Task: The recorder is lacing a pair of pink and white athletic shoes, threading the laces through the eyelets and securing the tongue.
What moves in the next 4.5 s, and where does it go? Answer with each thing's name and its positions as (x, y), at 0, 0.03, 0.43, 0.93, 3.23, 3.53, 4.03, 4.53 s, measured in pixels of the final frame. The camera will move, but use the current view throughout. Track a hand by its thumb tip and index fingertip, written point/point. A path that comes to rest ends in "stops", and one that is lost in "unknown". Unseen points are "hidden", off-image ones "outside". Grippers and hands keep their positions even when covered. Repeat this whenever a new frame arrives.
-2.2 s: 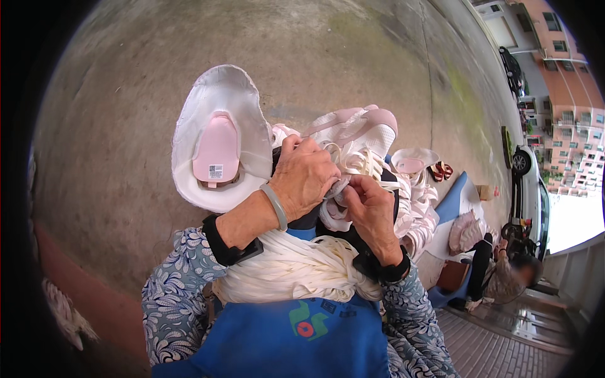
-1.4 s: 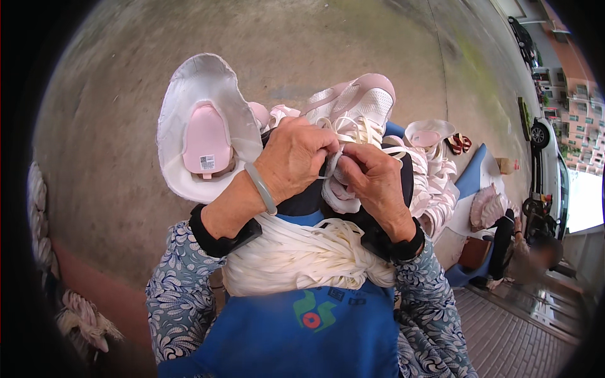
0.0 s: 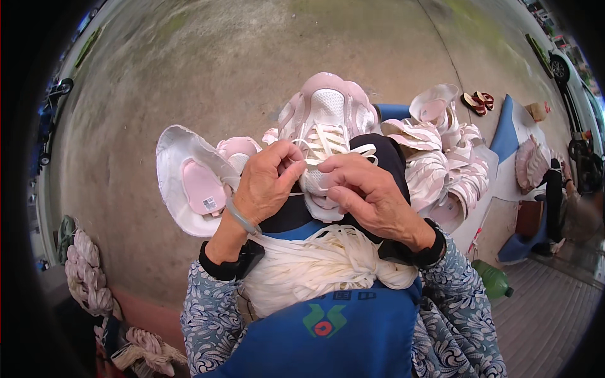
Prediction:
white shoelace: (325, 146) (326, 146) (305, 145) (302, 146) (274, 169) (277, 167) (283, 175) (334, 174)
left hand: (300, 171)/(297, 159) (298, 173)/(296, 164) (297, 170)/(291, 160) (292, 173)/(291, 164) (283, 172)/(279, 164) (279, 178)/(276, 169) (283, 204)/(282, 198) (332, 231)/(337, 204)
right hand: (336, 191)/(333, 187) (329, 191)/(326, 187) (344, 158)/(345, 174) (342, 129)/(339, 119) (333, 162)/(336, 147) (315, 163)/(323, 150) (332, 111)/(330, 109) (360, 148)/(357, 142)

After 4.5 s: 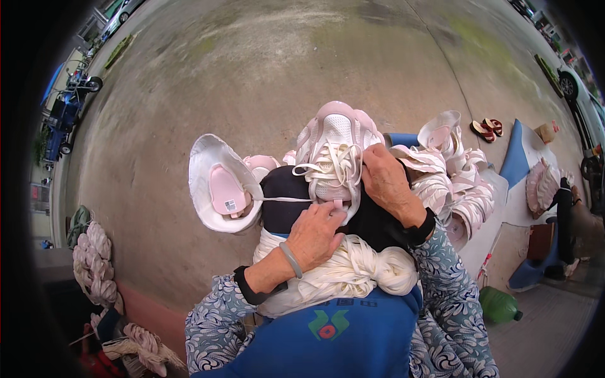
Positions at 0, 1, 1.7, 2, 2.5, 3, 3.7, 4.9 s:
laced pink and white shoe upper: (335, 161) (328, 168) (242, 179) (247, 187) (236, 209) (202, 228) stops
stack of unlaced pink and white shoe uppers: (310, 137) (310, 137) (335, 154) (336, 154) (333, 156) (334, 158) (295, 162) (255, 168)
left hand: (339, 238)/(344, 214) (317, 220)/(316, 197) (208, 224)/(200, 206) (264, 244)/(256, 228) (255, 229)/(250, 223) (296, 180)/(300, 152) (239, 181)/(235, 158) (213, 200)/(201, 178)
right hand: (366, 166)/(364, 160) (364, 162)/(354, 151) (347, 172)/(348, 150) (367, 162)/(361, 143) (364, 158)/(359, 143) (351, 183)/(356, 162) (329, 177)/(332, 170) (285, 181)/(278, 152)

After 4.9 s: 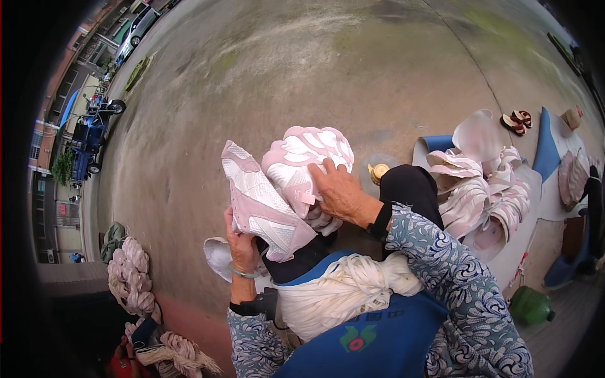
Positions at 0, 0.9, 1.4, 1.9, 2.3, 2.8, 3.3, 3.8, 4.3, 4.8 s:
stack of unlaced pink and white shoe uppers: (293, 184) (330, 202) (330, 194) (336, 198) (326, 204) (326, 202) (316, 199) (318, 207) (341, 190) (338, 196)
left hand: (253, 221)/(238, 199) (298, 215)/(286, 196) (295, 201)/(289, 187) (299, 255)/(283, 245) (299, 263)/(299, 250) (333, 262)/(321, 238) (311, 222)/(315, 219) (317, 262)/(305, 256) (378, 239)/(359, 218) (385, 247)/(371, 223)
right hand: (324, 196)/(315, 168) (358, 186)/(361, 170) (359, 204)/(358, 175) (363, 210)/(360, 178) (360, 181)/(361, 161) (332, 186)/(338, 153) (315, 169)/(317, 161) (324, 154)/(323, 149) (351, 184)/(346, 168) (361, 166)/(341, 168)

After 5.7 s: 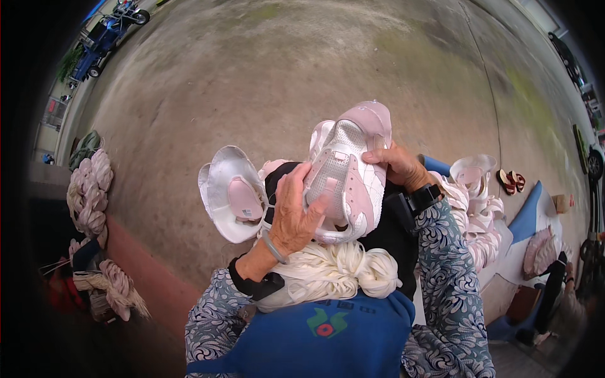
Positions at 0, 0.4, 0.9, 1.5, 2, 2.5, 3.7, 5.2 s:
stack of unlaced pink and white shoe uppers: (348, 175) (317, 182) (287, 194) (277, 182) (298, 197) (309, 230) (278, 194) (374, 166)
left hand: (328, 201)/(303, 160) (295, 181)/(310, 151) (217, 194)/(245, 192) (240, 144)/(262, 143) (252, 172)/(273, 160) (260, 199)/(267, 173) (214, 203)/(231, 195) (367, 140)/(370, 142)
right hand: (365, 158)/(349, 140) (314, 196)/(299, 178) (304, 134)/(318, 146) (315, 154)/(317, 155) (320, 220)/(305, 193) (330, 292)/(302, 267) (343, 145)/(330, 146) (395, 158)/(400, 167)

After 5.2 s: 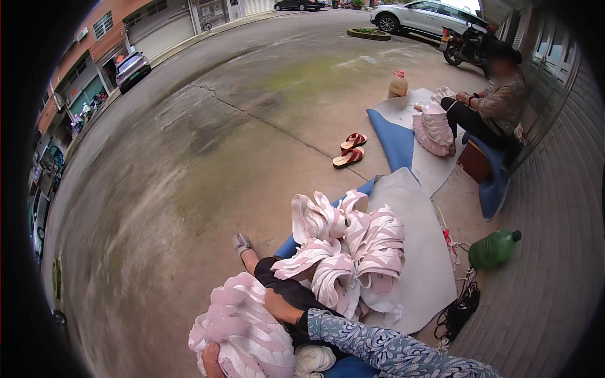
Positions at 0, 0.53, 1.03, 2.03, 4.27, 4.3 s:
stack of unlaced pink and white shoe uppers: (244, 331) (259, 336) (258, 337) (240, 345) (236, 338) (234, 338)
left hand: (211, 341)/(219, 332) (223, 328)/(232, 324) (228, 321)/(236, 319) outside outside outside
right hand: (252, 302)/(266, 296) (268, 311)/(262, 302) (276, 312)/(270, 292) (219, 306)/(233, 304) (234, 310)/(238, 299) (234, 310)/(239, 298)

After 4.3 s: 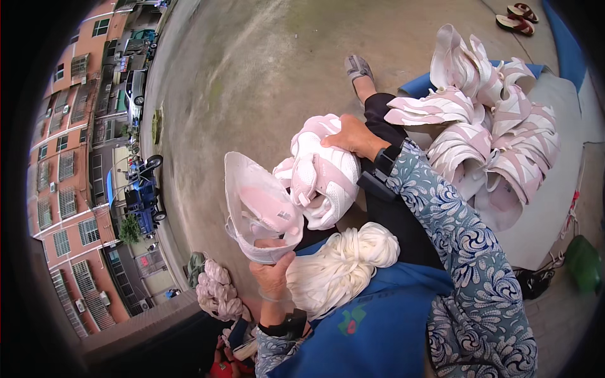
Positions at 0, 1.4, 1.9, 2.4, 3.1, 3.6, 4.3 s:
stack of unlaced pink and white shoe uppers: (307, 181) (312, 184) (316, 189) (320, 185) (328, 178) (317, 182) (323, 183)
left hand: (294, 253)/(280, 246) (371, 233)/(371, 212) (359, 227)/(303, 198) (288, 175)/(287, 156) (321, 139)/(319, 130) (281, 168)/(272, 146) (305, 161)/(307, 162)
right hand: (322, 144)/(335, 129) (318, 215)/(314, 169) (339, 188)/(317, 160) (344, 191)/(329, 171) (343, 199)/(320, 186) (345, 186)/(336, 170) (334, 208)/(318, 183)

